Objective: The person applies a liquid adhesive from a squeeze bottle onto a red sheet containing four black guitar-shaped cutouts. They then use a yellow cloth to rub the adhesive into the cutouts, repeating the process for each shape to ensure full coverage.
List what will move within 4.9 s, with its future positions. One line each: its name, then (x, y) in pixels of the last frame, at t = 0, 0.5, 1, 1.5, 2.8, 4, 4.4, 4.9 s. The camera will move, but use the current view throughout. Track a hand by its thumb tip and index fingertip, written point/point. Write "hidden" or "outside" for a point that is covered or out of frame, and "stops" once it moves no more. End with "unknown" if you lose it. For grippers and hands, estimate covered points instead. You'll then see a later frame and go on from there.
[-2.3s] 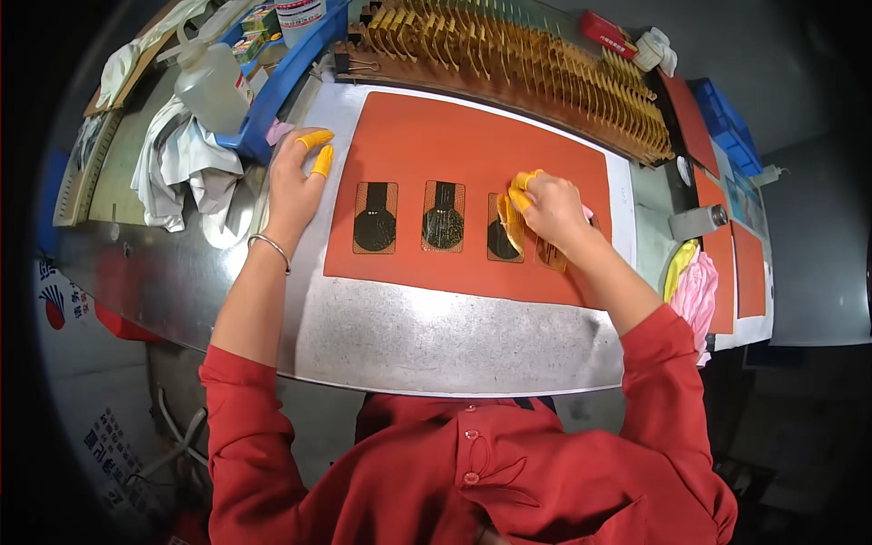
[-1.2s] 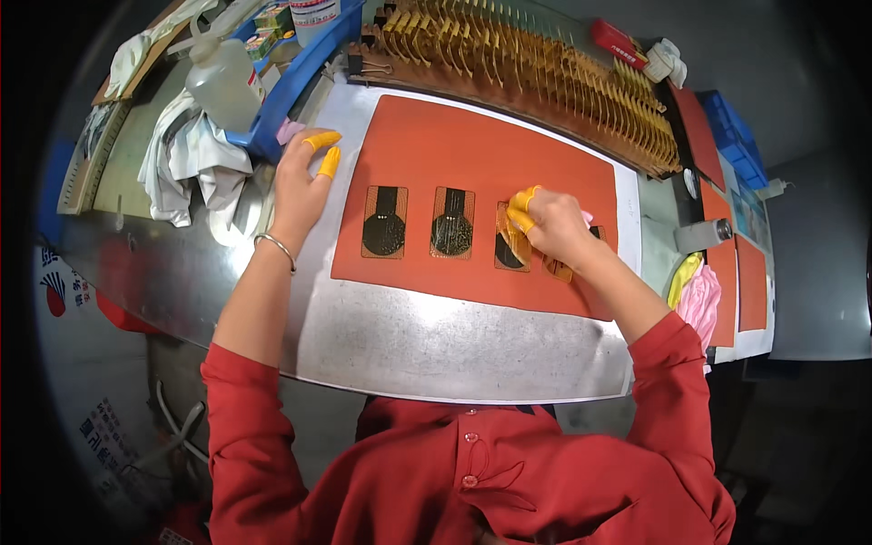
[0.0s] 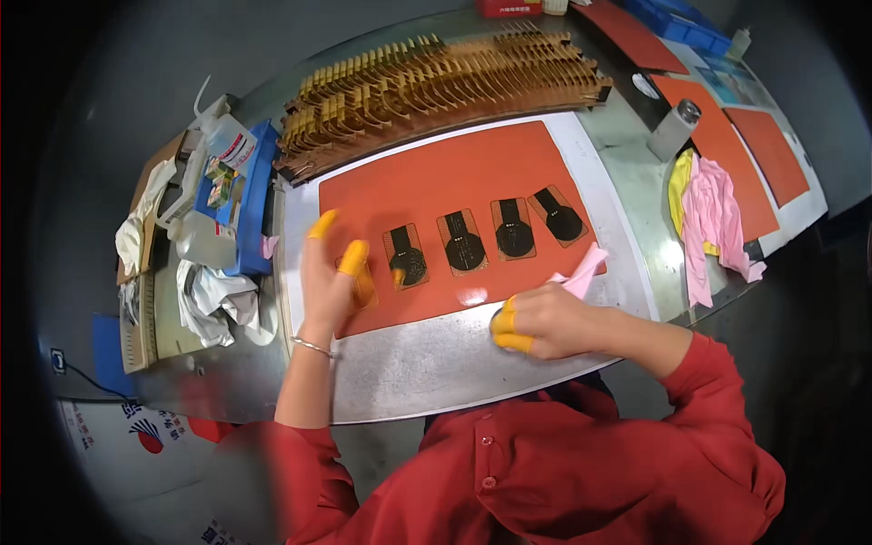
pink wiping cloth: (578, 277) (653, 311) (651, 300) (630, 312) (258, 192) (234, 202) (502, 171) (601, 262)
left hand: (367, 250)/(342, 216) (569, 260)/(545, 190) (518, 261)/(499, 195) (560, 250)/(538, 195) (213, 251)/(182, 257) (227, 234)/(205, 237) (237, 268)/(196, 270) (293, 240)/(270, 226)
right hand: (506, 332)/(509, 326) (644, 244)/(639, 246) (654, 229)/(653, 245) (625, 234)/(624, 247) (213, 155)/(204, 163) (190, 163)/(180, 175) (427, 112)/(416, 116) (525, 249)/(529, 244)

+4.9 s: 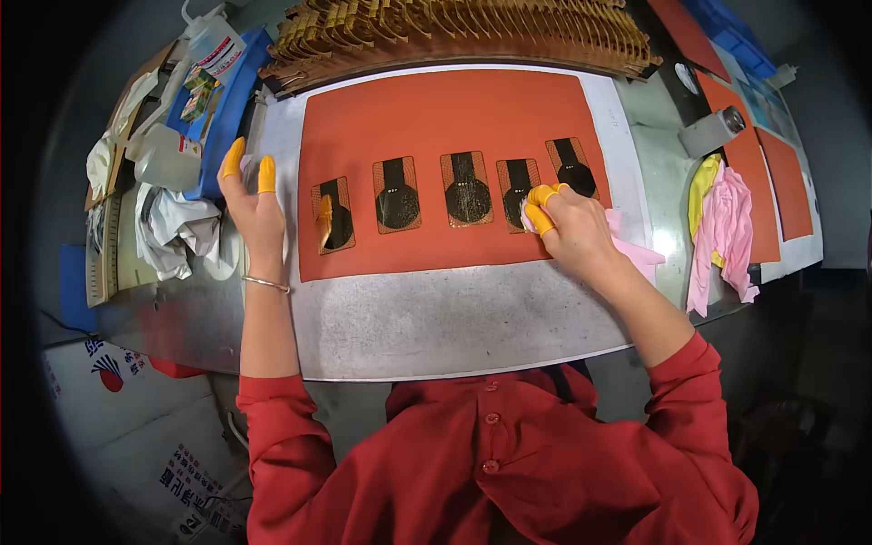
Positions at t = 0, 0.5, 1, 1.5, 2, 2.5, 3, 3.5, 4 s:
pink wiping cloth: (616, 243) (627, 251) (624, 238) (626, 230) (631, 227) (614, 201) (619, 220) (609, 203) hidden
left hand: (268, 160)/(244, 142) (278, 169)/(260, 148) (282, 167)/(267, 146) (284, 167)/(270, 146) stops
right hand: (536, 209)/(540, 204) (539, 214)/(539, 204) (536, 198)/(535, 192) (532, 197)/(533, 191) (532, 187)/(533, 183) (533, 193)/(534, 187) (541, 222)/(542, 216) (533, 205)/(534, 200) (542, 193)/(543, 187)

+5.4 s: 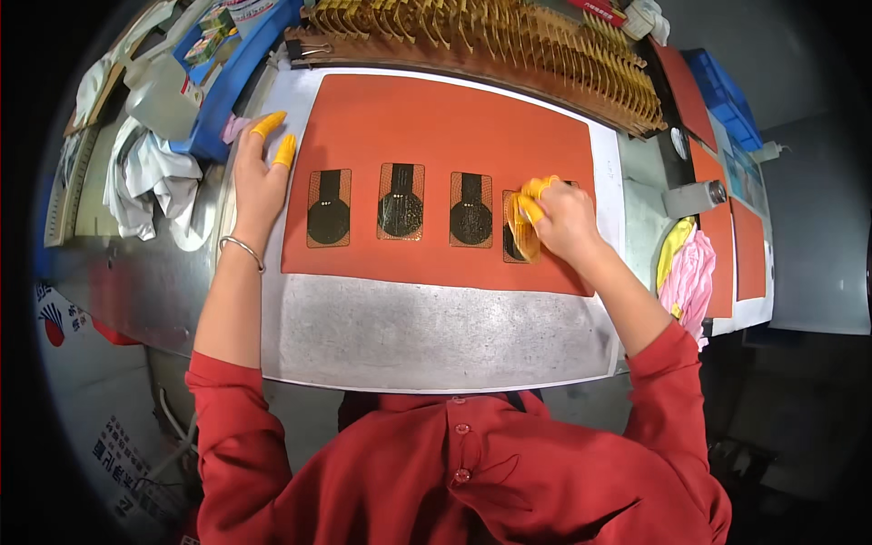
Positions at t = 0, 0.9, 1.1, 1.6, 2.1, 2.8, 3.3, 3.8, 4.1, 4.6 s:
pink wiping cloth: hidden (595, 230) hidden hidden hidden hidden (613, 264) (613, 268) (615, 270) (607, 255)
right hand: (526, 204)/(527, 197) (526, 206)/(528, 200) (525, 206)/(527, 201) (528, 193)/(531, 191) (529, 200)/(527, 195) (521, 216)/(521, 209) (528, 259)/(527, 250) (527, 255)/(525, 246) (528, 248)/(528, 240) (516, 202)/(517, 195)

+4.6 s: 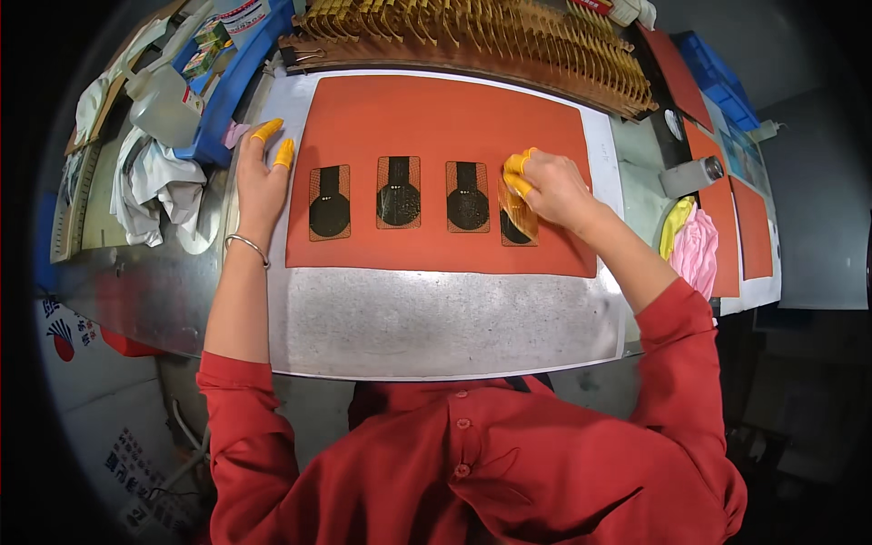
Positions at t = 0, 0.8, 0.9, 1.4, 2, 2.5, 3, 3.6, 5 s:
pink wiping cloth: (605, 237) (589, 214) (592, 232) (560, 213) (515, 188) (465, 169) (415, 153) (402, 186) (210, 61)
translucent squeeze bottle: (166, 106) (166, 106) (166, 106) (166, 106) (166, 106) (166, 106) (166, 106) (166, 106) (176, 91)
left hand: (285, 146)/(278, 124) (280, 150)/(275, 129) (283, 147)/(277, 124) (290, 144)/(282, 123) (298, 141)/(289, 123) (298, 141)/(289, 124) (299, 137)/(294, 123) (218, 136)/(205, 118) (190, 104)/(160, 104)
right hand: (512, 190)/(512, 183) (509, 217)/(509, 209) (509, 232)/(510, 223) (467, 178)/(467, 169) (420, 196)/(420, 187) (399, 163)/(399, 156) (334, 178)/(336, 169) (347, 107)/(342, 111) (193, 2)/(179, 9)

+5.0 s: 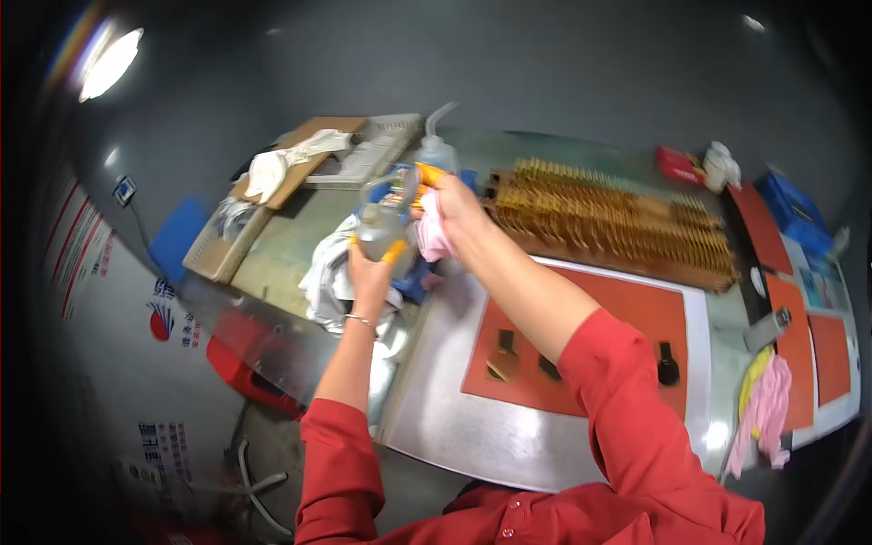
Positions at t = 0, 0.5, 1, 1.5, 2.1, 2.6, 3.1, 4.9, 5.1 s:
pink wiping cloth: (431, 229) (697, 415) (711, 436) (667, 384) (711, 427) (713, 431) hidden (714, 413) (713, 415)
left hand: (395, 246)/(365, 231) (607, 376)/(611, 317) (644, 400)/(654, 336) (622, 391)/(631, 342) (472, 311)/(468, 292) stops
right hand: (415, 172)/(406, 174) (716, 357)/(712, 362) (714, 389)/(709, 386) (658, 385)/(663, 379) (660, 388)/(659, 385) (661, 386)/(662, 383) (659, 389)/(659, 385) (661, 385)/(660, 382) (661, 393)/(660, 390)

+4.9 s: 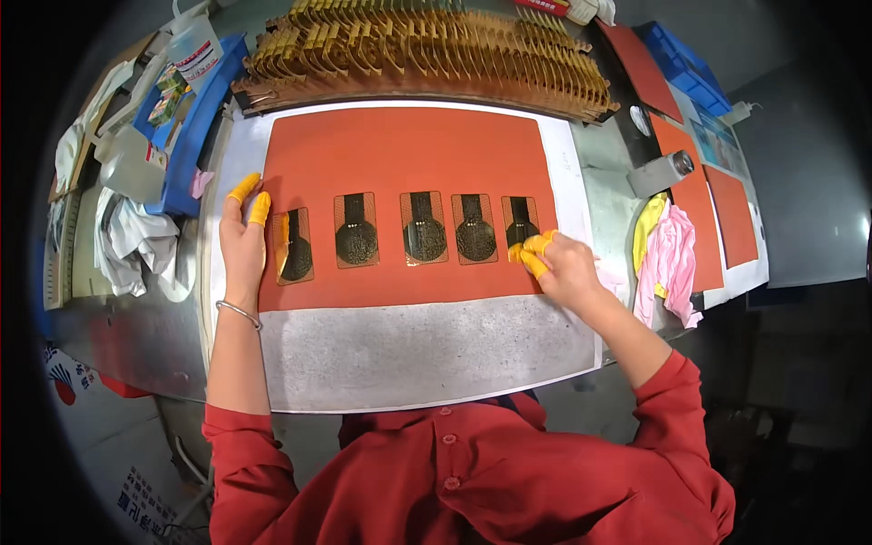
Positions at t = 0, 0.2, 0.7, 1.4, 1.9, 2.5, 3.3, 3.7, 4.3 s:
pink wiping cloth: (608, 277) (607, 281) (581, 288) (613, 280) (579, 288) (577, 272) (575, 264) (576, 262) hidden
right hand: (530, 240)/(528, 235) (531, 251)/(529, 247) (529, 221)/(528, 214) (532, 242)/(532, 235) (536, 229)/(533, 224) (525, 206)/(529, 204) (522, 195)/(524, 191) (526, 200)/(526, 194) (525, 226)/(527, 220)

